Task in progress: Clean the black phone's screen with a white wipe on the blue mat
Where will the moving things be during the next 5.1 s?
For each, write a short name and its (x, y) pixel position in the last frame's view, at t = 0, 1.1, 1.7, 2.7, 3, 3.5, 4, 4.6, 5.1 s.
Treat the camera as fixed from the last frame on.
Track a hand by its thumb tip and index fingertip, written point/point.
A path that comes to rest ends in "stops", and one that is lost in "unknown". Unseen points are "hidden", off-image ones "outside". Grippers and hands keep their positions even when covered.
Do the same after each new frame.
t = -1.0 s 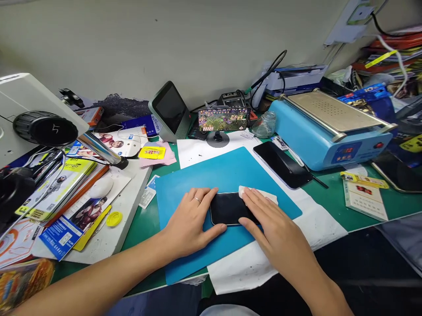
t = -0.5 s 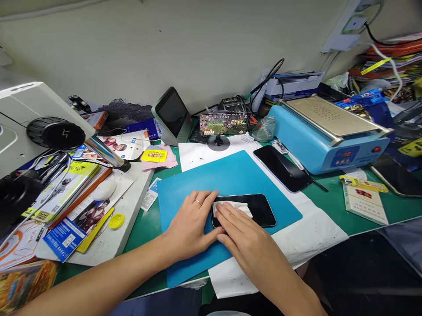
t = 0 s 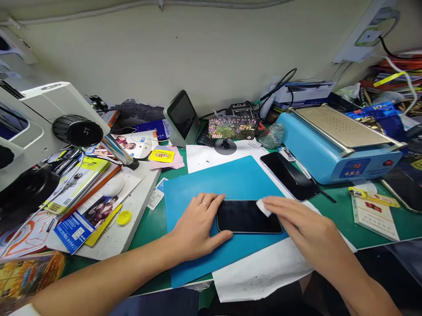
white wipe: (264, 207) (256, 181) (256, 181) (256, 181) (256, 181) (254, 181) (252, 180) (278, 176) (259, 218)
clear glass screen protector: (249, 217) (249, 217) (250, 213) (248, 213) (247, 215) (238, 188) stops
left hand: (232, 231)/(228, 196) (231, 230)/(226, 189) (232, 231)/(227, 186) (232, 231)/(226, 189) (234, 229)/(227, 190) (228, 221)/(212, 179) (230, 228)/(226, 194) (232, 232)/(229, 201) (232, 232)/(228, 202)
right hand: (279, 210)/(263, 203) (221, 210)/(224, 218) (211, 212)/(216, 203) (219, 218)/(218, 205) (250, 228)/(241, 210) (241, 179)/(234, 180) (261, 176)/(260, 182) (293, 177)/(291, 180) (254, 249)/(253, 212)

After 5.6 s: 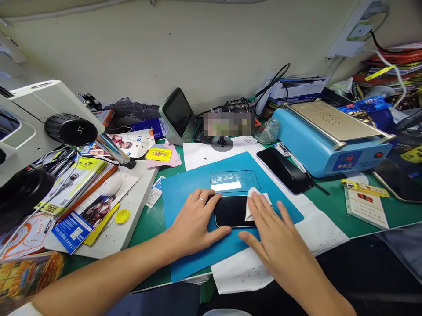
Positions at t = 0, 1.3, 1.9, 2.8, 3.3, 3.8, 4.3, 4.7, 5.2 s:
white wipe: (256, 202) (266, 212) (226, 206) (230, 199) (227, 205) (229, 211) (223, 204) (247, 200) (273, 223)
left hand: (229, 226)/(225, 198) (228, 226)/(223, 189) (224, 224)/(224, 188) (227, 227)/(223, 186) (229, 233)/(222, 186) (230, 235)/(221, 183) (221, 228)/(219, 182) (233, 239)/(222, 185) (237, 240)/(222, 190)
right hand: (238, 232)/(243, 197) (247, 245)/(257, 205) (207, 248)/(214, 205) (209, 245)/(214, 203) (208, 249)/(213, 209) (212, 250)/(213, 215) (202, 242)/(207, 207) (236, 225)/(237, 197) (267, 252)/(265, 216)

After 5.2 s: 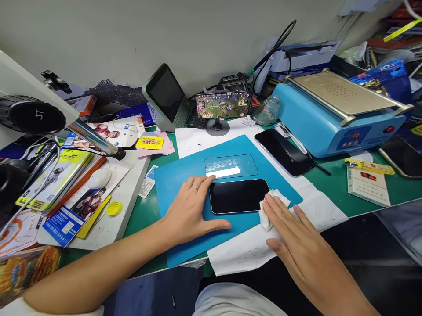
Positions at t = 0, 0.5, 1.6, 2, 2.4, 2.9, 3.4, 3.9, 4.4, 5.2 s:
white wipe: (272, 207) (224, 200) (224, 197) (227, 188) (265, 193) (253, 211) (216, 190) (266, 203) (262, 167) (260, 156)
left hand: (234, 226)/(218, 176) (208, 215)/(215, 172) (208, 212)/(213, 169) (210, 211)/(214, 171) (216, 209)/(217, 175) (210, 212)/(216, 174) (206, 205)/(213, 171) (234, 227)/(219, 178) (234, 227)/(220, 177) (222, 203)/(207, 169)
right hand: (265, 236)/(263, 201) (208, 239)/(209, 205) (202, 228)/(209, 196) (217, 209)/(219, 182) (258, 215)/(262, 184) (234, 251)/(241, 206) (201, 219)/(208, 186) (268, 217)/(261, 191) (265, 159)/(254, 148) (248, 172)/(245, 171)

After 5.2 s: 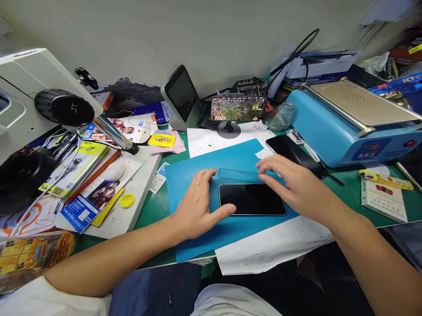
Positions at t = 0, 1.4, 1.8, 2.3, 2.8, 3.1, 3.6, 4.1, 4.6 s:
white wipe: (265, 154) (265, 154) (265, 154) (265, 154) (265, 154) (265, 154) (265, 154) (266, 158) (263, 200)
clear glass screen protector: (246, 176) (249, 199) stops
left hand: (233, 204)/(219, 170) (234, 211)/(231, 184) (234, 211)/(231, 185) (228, 208)/(228, 184) (234, 211)/(229, 185) stops
right hand: (260, 176)/(257, 176) (268, 210)/(256, 194) (268, 214)/(258, 193) (234, 212)/(223, 203) (293, 206)/(280, 201) (285, 207)/(281, 193) (276, 180)/(276, 166) (273, 163)/(271, 167) (265, 223)/(260, 202)

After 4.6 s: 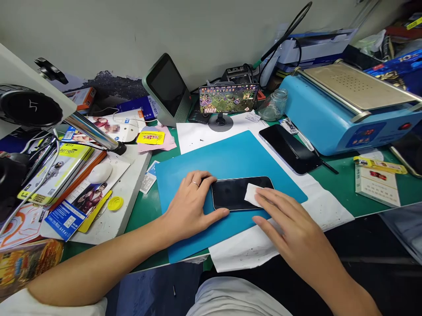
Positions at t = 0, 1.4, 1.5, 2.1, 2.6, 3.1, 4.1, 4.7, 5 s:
white wipe: (255, 195) (254, 181) (257, 182) (262, 181) (244, 186) (226, 189) (227, 187) (227, 189) (234, 202)
left hand: (228, 209)/(220, 181) (217, 208)/(218, 175) (222, 209)/(219, 177) (225, 205)/(220, 181) stops
right hand: (259, 217)/(253, 196) (254, 202)/(249, 179) (260, 205)/(254, 181) (257, 203)/(258, 177) (226, 220)/(235, 188) (209, 220)/(213, 189) (209, 219)/(210, 188) (209, 224)/(211, 190) (220, 236)/(218, 203)

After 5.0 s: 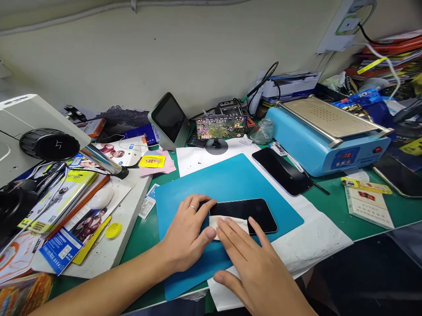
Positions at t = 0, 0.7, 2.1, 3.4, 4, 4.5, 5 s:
white wipe: (228, 226) (242, 204) (255, 207) (247, 203) (224, 213) (252, 203) (223, 208)
left hand: (217, 230)/(220, 202) (224, 234)/(218, 202) (224, 234)/(217, 204) (224, 234)/(218, 204) (218, 229)/(218, 205) (224, 234)/(217, 204) (223, 233)/(214, 194)
right hand: (216, 265)/(213, 228) (227, 239)/(231, 203) (250, 238)/(251, 209) (234, 228)/(237, 200) (204, 244)/(208, 212) (246, 230)/(245, 202) (213, 238)/(213, 207)

